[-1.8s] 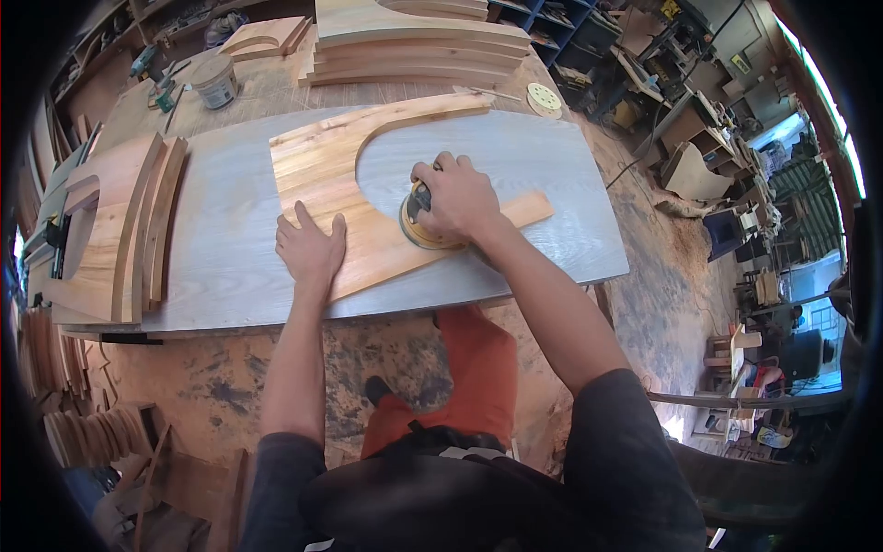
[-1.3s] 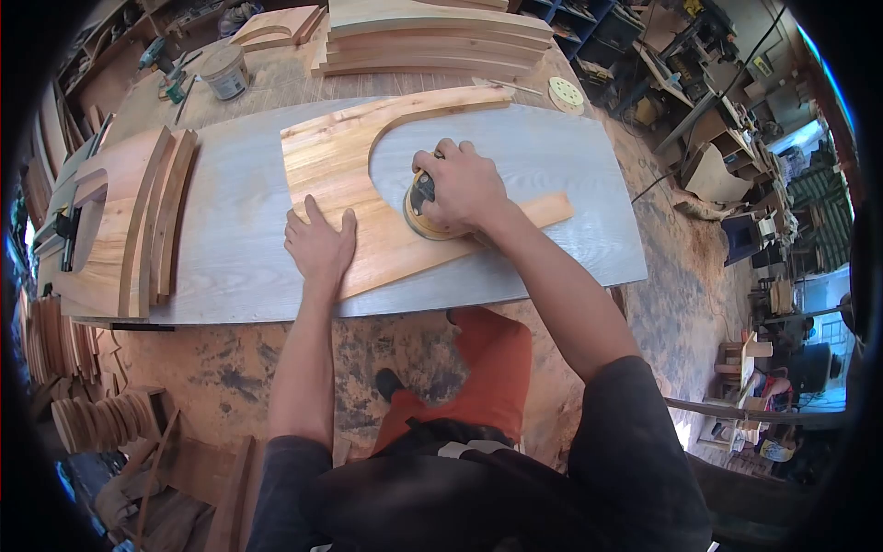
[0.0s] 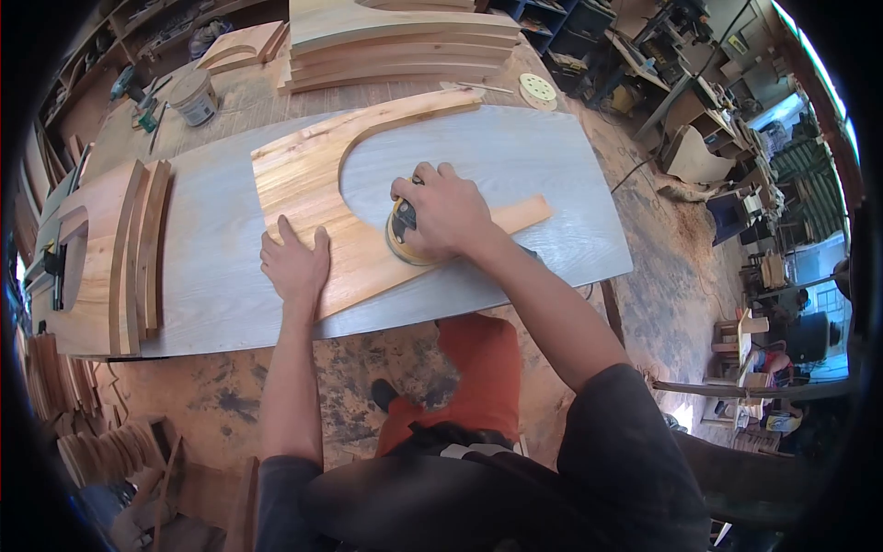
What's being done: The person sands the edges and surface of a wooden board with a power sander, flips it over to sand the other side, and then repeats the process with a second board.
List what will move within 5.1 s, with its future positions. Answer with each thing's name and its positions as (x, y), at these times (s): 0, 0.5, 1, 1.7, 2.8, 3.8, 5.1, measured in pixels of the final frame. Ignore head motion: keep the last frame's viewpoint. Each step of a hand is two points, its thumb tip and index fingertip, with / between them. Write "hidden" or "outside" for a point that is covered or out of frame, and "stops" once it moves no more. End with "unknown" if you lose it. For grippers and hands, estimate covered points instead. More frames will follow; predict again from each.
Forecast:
yellow and black orbital sander: (411, 235) (490, 207) (542, 198) (524, 195) (400, 225) (502, 191) (541, 240)
U-shaped wooden board: (320, 204) (322, 202) (320, 200) hidden (316, 192) (317, 191) (301, 222)
right hand: (416, 232)/(403, 198) (491, 193)/(487, 161) (541, 177)/(548, 150) (525, 171)/(530, 144) (397, 207)/(388, 183) (498, 170)/(502, 141) (541, 223)/(544, 191)

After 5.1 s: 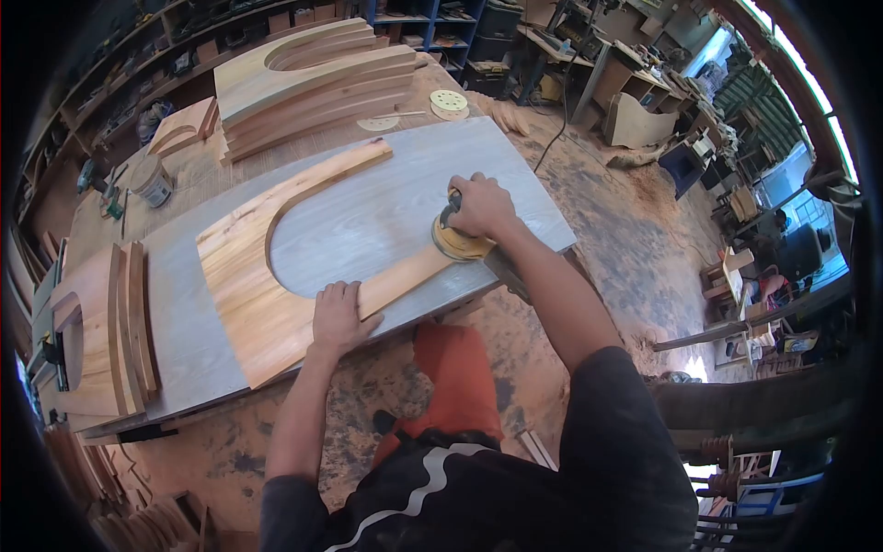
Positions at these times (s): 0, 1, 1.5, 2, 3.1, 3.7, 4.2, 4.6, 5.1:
yellow and black orbital sander: (461, 235) (404, 259) (449, 229) (451, 227) (335, 296) (273, 296) (275, 298) (305, 302) (291, 306)
U-shaped wooden board: (255, 269) (255, 270) (253, 269) (255, 265) (255, 284) stops
left hand: (379, 318)/(358, 285) (377, 315)/(355, 282) (374, 315)/(354, 283) (372, 316)/(354, 283) (240, 304)/(217, 300) stops
right hand: (456, 219)/(454, 190) (399, 248)/(390, 219) (442, 213)/(440, 185) (446, 213)/(443, 185) (328, 288)/(316, 259) (265, 288)/(252, 259) (270, 291)/(255, 265) (303, 298)/(287, 272) (288, 297)/(271, 270)

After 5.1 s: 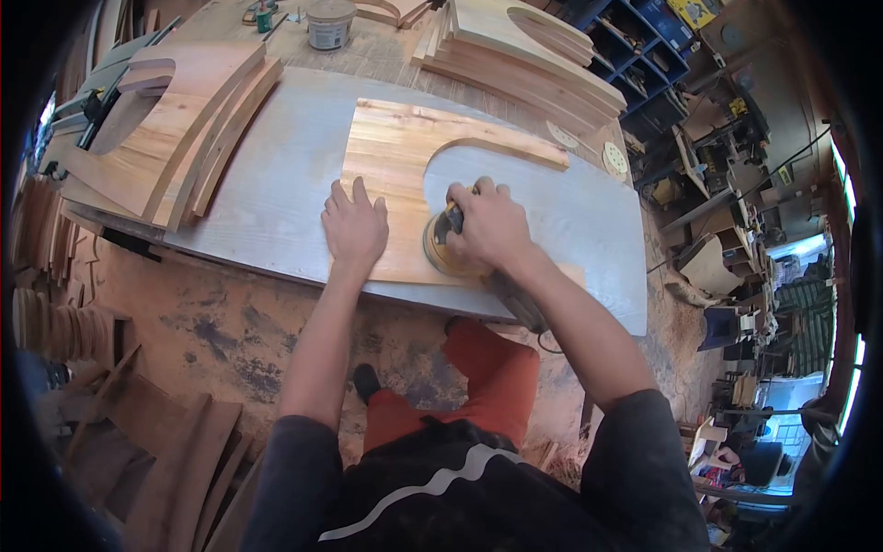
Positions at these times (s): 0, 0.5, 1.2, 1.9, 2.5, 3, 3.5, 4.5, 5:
yellow and black orbital sander: (454, 244) (446, 201) (475, 194) (429, 192) (483, 159) (448, 151) (464, 134) (471, 137) (510, 128)
left hand: (379, 202)/(355, 179) (379, 204)/(355, 180) (379, 198)/(358, 176) (377, 200)/(358, 177) (377, 197)/(359, 172) (377, 198)/(359, 174) (378, 197)/(362, 173) (379, 194)/(365, 173) (399, 203)/(363, 171)
right hand: (458, 234)/(456, 198) (447, 184)/(447, 151) (479, 183)/(474, 153) (430, 176)/(429, 148) (484, 145)/(482, 122) (449, 138)/(443, 116) (458, 120)/(456, 98) (472, 117)/(468, 93) (516, 103)/(516, 86)

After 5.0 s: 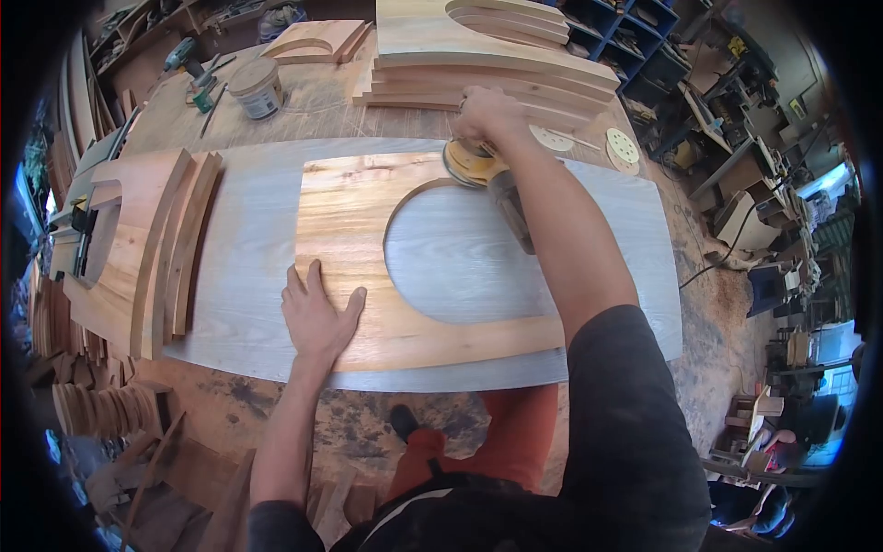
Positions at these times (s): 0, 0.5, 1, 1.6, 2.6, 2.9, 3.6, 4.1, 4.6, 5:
yellow and black orbital sander: (473, 159) (410, 153) (405, 147) (413, 152) (495, 150) (533, 156) (581, 167) (526, 152) (425, 150) (514, 153)
right hand: (471, 127)/(469, 102) (402, 121)/(400, 99) (391, 118)/(391, 90) (401, 128)/(394, 100) (492, 117)/(494, 95) (531, 122)/(534, 101) (582, 136)/(586, 122) (524, 121)/(525, 101) (420, 118)/(421, 96) (512, 124)/(513, 105)

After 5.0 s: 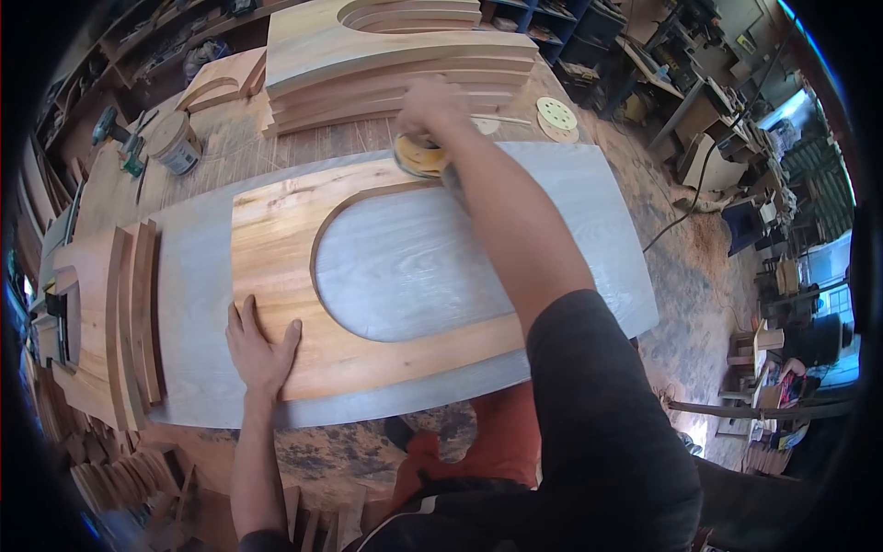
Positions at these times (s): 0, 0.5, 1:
yellow and black orbital sander: (424, 153) (478, 150) (346, 164)
right hand: (413, 123)/(414, 102) (467, 114)/(469, 97) (328, 131)/(325, 107)

